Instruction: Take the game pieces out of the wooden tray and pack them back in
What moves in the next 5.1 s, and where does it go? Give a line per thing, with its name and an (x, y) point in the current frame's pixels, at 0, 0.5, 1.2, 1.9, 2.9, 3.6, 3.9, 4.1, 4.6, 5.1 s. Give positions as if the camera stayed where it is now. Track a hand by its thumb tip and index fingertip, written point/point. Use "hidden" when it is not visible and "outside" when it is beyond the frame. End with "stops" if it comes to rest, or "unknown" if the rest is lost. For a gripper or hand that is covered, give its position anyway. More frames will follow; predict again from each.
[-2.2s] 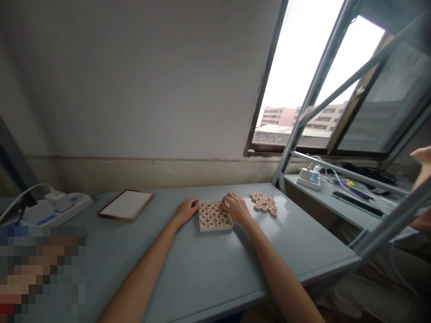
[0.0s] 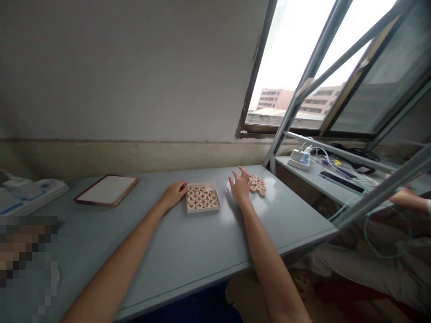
round wooden game piece: hidden (212, 191) (229, 186) hidden hidden hidden hidden hidden hidden hidden
round wooden game piece: hidden hidden hidden hidden (215, 204) (215, 203) (224, 189) (229, 192) hidden hidden
right hand: (231, 177)/(232, 173) (211, 192)/(211, 190) (228, 184)/(231, 185) (212, 201)/(210, 199) (223, 188)/(221, 185) (215, 207)/(213, 204) (223, 190)/(223, 188) (229, 190)/(231, 188) (245, 182)/(254, 167) (240, 183)/(242, 167)

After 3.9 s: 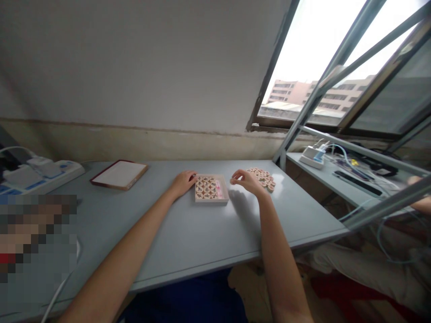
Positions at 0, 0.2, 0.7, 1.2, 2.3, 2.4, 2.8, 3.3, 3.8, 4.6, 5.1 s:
round wooden game piece: hidden hidden hidden hidden (214, 172) (219, 168) (232, 171) hidden hidden hidden hidden
right hand: (231, 181)/(232, 180) (238, 182)/(240, 180) (254, 176)/(265, 160) (249, 176)/(252, 160) (213, 174)/(215, 171) (219, 167)/(220, 166) (230, 170)/(232, 169) (223, 173)/(222, 166) (213, 184)/(214, 179) (209, 184)/(210, 182) (209, 185)/(211, 181)

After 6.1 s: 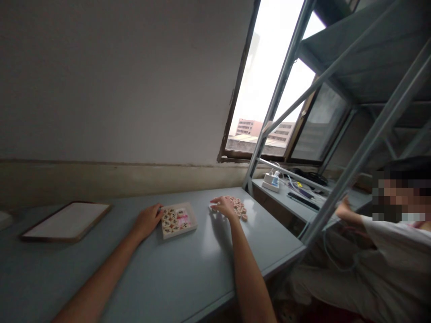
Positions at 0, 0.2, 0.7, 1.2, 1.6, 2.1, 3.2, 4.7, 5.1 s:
right hand: (213, 205)/(212, 200) (214, 206)/(213, 199) (220, 205)/(222, 198) (207, 199)/(205, 196) (182, 216)/(181, 210) (187, 211)/(190, 205) (196, 211)/(194, 208) (216, 209)/(216, 208) (221, 203)/(222, 202)

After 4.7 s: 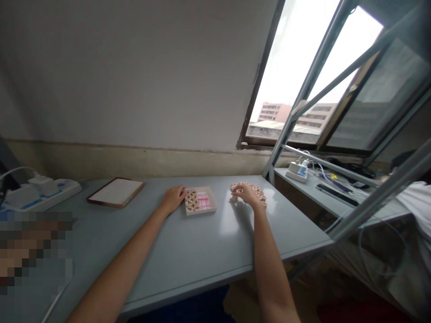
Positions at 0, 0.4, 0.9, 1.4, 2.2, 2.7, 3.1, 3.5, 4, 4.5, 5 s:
round wooden game piece: hidden hidden (194, 195) (224, 186) hidden hidden hidden hidden hidden hidden hidden
round wooden game piece: hidden hidden hidden hidden (195, 199) (228, 189) hidden hidden hidden hidden hidden
round wooden game piece: hidden hidden hidden hidden hidden hidden (196, 206) (203, 195) hidden hidden hidden
round wooden game piece: hidden hidden hidden hidden hidden hidden hidden hidden hidden (194, 209) (240, 198)
right hand: (234, 194)/(234, 193) (240, 189)/(240, 188) (198, 199)/(193, 193) (224, 185)/(225, 183) (201, 204)/(194, 200) (228, 189)/(226, 186) (205, 201)/(199, 198) (205, 198)/(204, 195) (224, 188)/(221, 184) (199, 214)/(193, 210) (240, 200)/(239, 194)

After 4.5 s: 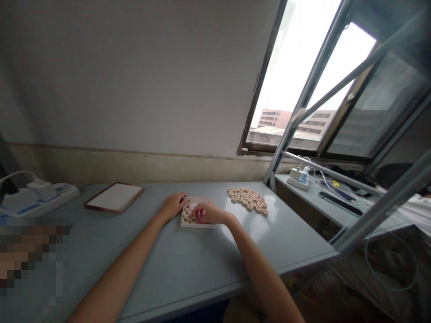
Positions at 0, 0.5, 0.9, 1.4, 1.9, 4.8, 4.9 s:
round wooden game piece: (193, 216) (240, 205) (247, 206) hidden hidden hidden hidden
round wooden game piece: hidden hidden hidden (187, 204) (187, 203) (216, 191) (216, 191)
right hand: (198, 222)/(191, 217) (240, 207)/(239, 201) (244, 205)/(247, 204) (230, 202)/(230, 196) (196, 207)/(189, 201) unknown

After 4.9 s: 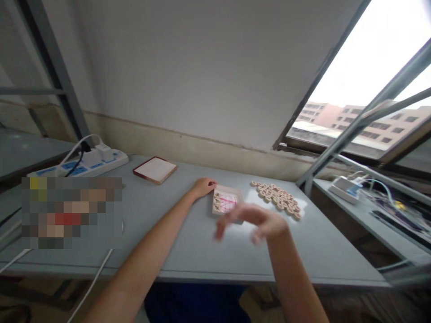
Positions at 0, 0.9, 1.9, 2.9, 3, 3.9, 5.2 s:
shallow square tray: (228, 202) (228, 202) (227, 204) (223, 208) stops
round wooden game piece: (217, 196) (256, 188) hidden hidden hidden hidden hidden
round wooden game piece: (216, 206) (216, 206) (216, 206) (212, 207) (210, 208) (262, 194) hidden
right hand: (229, 216)/(220, 208) (257, 189)/(255, 182) (226, 204)/(222, 195) (217, 214)/(210, 207) (215, 213)/(210, 207) (263, 198)/(258, 191) (176, 298)/(158, 266)

